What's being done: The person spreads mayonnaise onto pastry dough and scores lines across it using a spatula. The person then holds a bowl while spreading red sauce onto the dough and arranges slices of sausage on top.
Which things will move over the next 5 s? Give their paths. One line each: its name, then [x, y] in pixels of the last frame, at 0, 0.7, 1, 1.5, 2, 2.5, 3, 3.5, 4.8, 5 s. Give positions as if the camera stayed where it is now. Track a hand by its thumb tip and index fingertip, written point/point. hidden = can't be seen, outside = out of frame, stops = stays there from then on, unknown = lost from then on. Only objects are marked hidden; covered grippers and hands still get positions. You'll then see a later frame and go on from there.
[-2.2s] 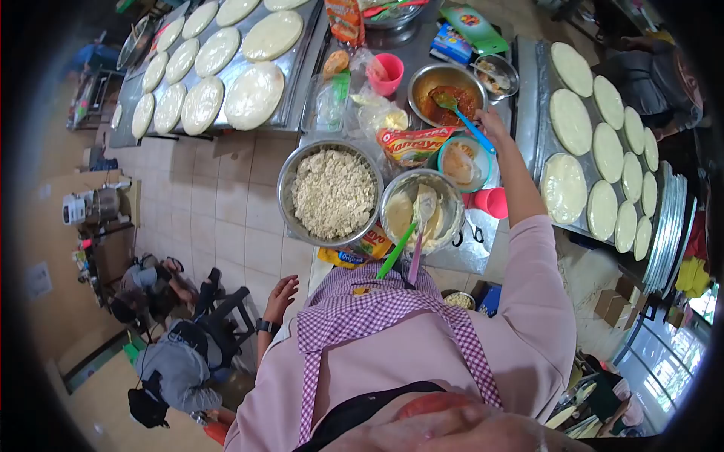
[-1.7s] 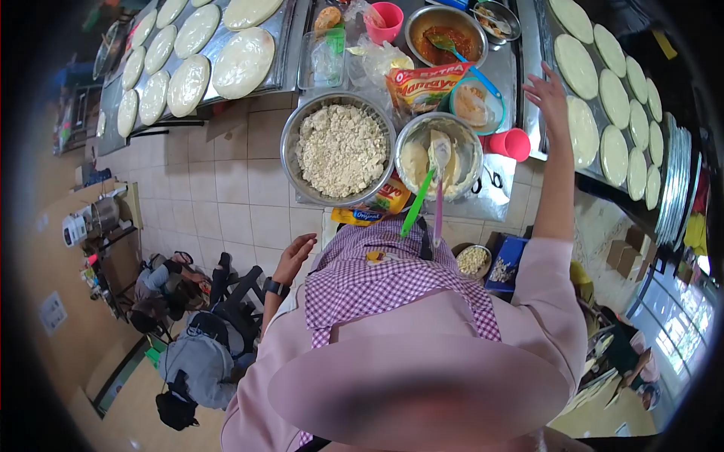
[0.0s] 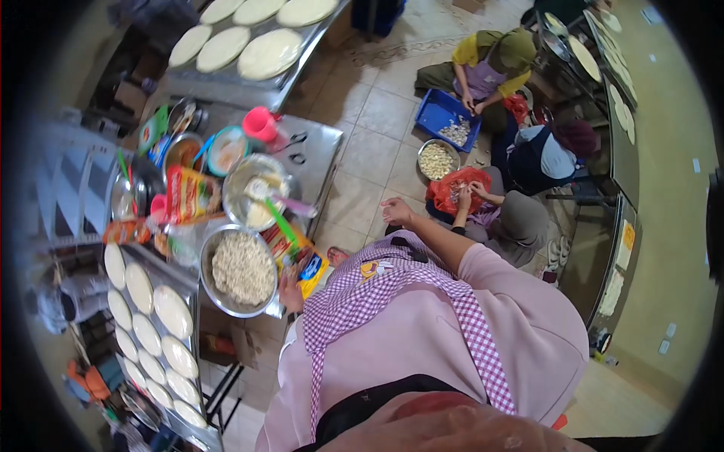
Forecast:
stack of pink sausage slices: hidden hidden hidden hidden [544, 42] [544, 42] [544, 42] [542, 43] [571, 20] [574, 19]
left hand: [297, 277]/[290, 269] [392, 104]/[395, 108] [378, 4]/[381, 6] outside outside outside outside outside [572, 19]/[572, 23] [574, 17]/[575, 22]
right hand: [379, 211]/[376, 207] [479, 110]/[474, 107] [481, 89]/[477, 90] [473, 41]/[478, 43] [490, 3]/[492, 3] [530, 26]/[536, 31] [539, 38]/[547, 41] [539, 43]/[544, 46] [571, 22]/[572, 27] [573, 18]/[575, 24]

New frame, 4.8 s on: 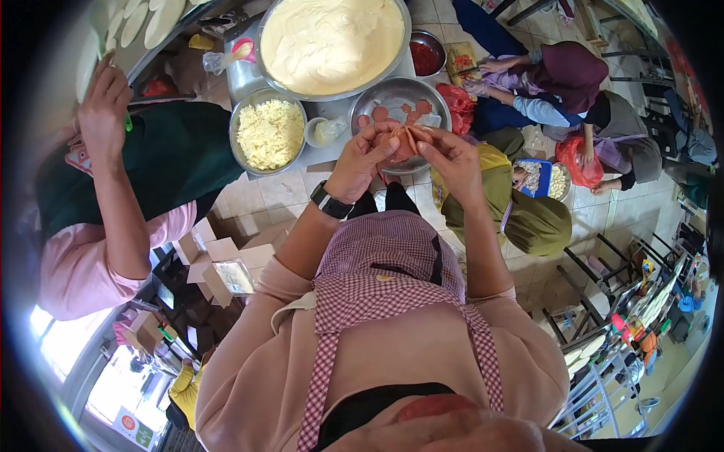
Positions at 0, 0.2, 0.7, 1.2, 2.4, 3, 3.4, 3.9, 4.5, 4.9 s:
stack of pink sausage slices: [403, 142] [406, 139] [424, 135] [441, 252] [534, 435] [537, 422] [538, 410] [584, 379] [633, 333] [666, 284]
left hand: [392, 140]/[399, 128] [391, 142]/[397, 126] [388, 133]/[392, 126] [405, 259]/[441, 217] [532, 435]/[546, 426] [542, 414]/[544, 415] [543, 405]/[542, 403] [588, 377]/[588, 374] [634, 333]/[633, 331] [668, 282]/[666, 280]
right hand: [422, 144]/[419, 127] [417, 148]/[417, 125] [432, 137]/[432, 120] [451, 246]/[466, 249] [523, 424]/[527, 436] [527, 420]/[530, 426] [534, 409]/[536, 411] [578, 382]/[580, 382] [630, 336]/[631, 335] [663, 294]/[664, 292]

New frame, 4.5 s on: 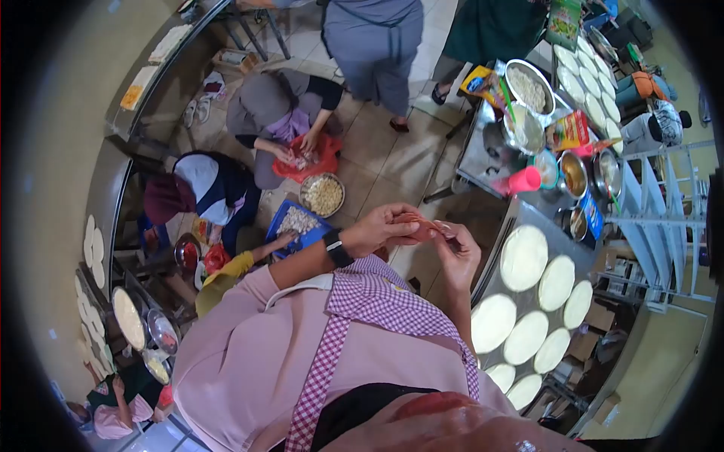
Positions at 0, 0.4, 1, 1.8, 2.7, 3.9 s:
stack of pink sausage slices: [416, 227] [381, 76] outside outside [234, 44] [143, 91]
round pink sausage slice: hidden [408, 80] outside outside [203, 24] [138, 95]
left hand: [415, 227]/[424, 220] [376, 70]/[385, 70] outside outside [233, 41]/[229, 52] [141, 92]/[142, 96]
right hand: [434, 232]/[437, 225] [416, 77]/[416, 75] outside outside [202, 21]/[200, 23] [139, 93]/[139, 94]

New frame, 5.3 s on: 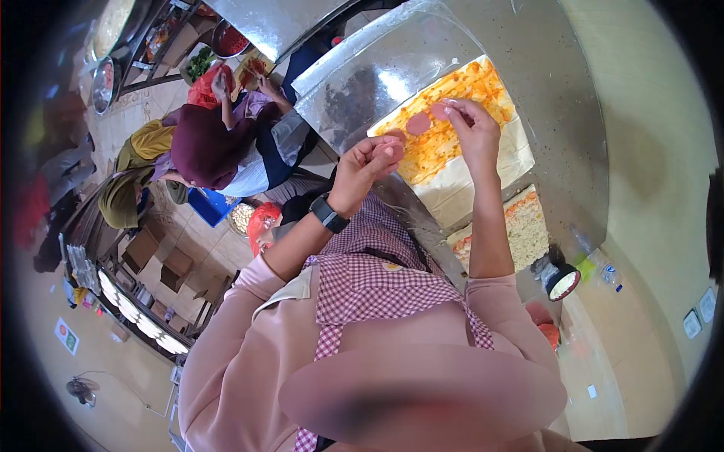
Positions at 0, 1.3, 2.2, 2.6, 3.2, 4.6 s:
stack of pink sausage slices: [393, 141] [441, 123] [441, 107] [443, 108] [432, 116] [432, 116]
left hand: [389, 150]/[396, 141] [442, 125]/[439, 117] [432, 140]/[446, 108] [433, 142]/[447, 111] [392, 179]/[403, 140] [385, 171]/[388, 159]
right hand: [450, 110]/[451, 104] [470, 106]/[475, 102] [491, 84]/[497, 83] [475, 99]/[480, 96] [451, 116]/[455, 111] [525, 234]/[522, 237]

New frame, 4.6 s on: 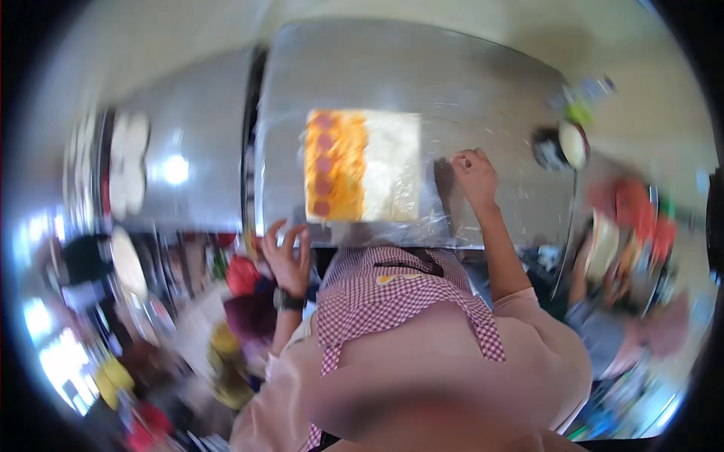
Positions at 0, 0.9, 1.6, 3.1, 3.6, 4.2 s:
left hand: [306, 234]/[302, 227] [507, 293]/[510, 291] [542, 367]/[540, 371] [467, 449]/[467, 444] [448, 446]/[456, 437] outside/[446, 447]
right hand: [455, 159]/[459, 163] [472, 301]/[478, 304] [468, 373]/[460, 369] outside/[395, 444] [387, 448]/[387, 440] [385, 444]/[388, 441]

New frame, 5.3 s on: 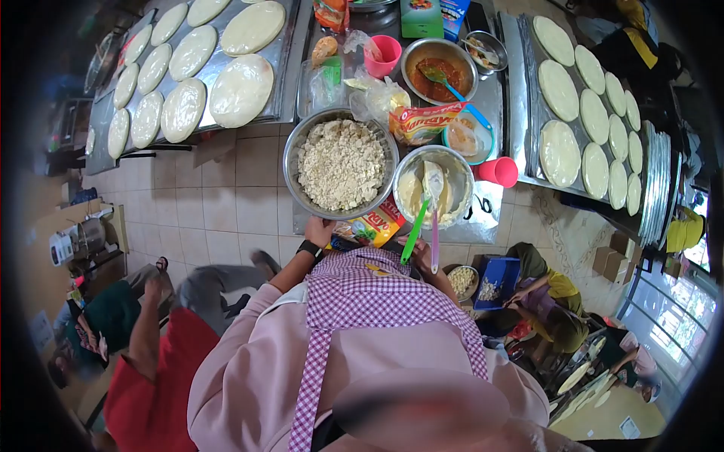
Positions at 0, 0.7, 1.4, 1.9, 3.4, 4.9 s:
left hand: [337, 220]/[331, 220] [312, 226]/[310, 220] [197, 321]/[202, 318] [156, 276]/[160, 274] [140, 278]/[143, 278] [108, 305]/[110, 304]
right hand: [405, 242]/[400, 238] [414, 253]/[407, 249] [266, 225]/[271, 223] [195, 180]/[201, 175] [84, 229]/[86, 227] [93, 259]/[94, 256]

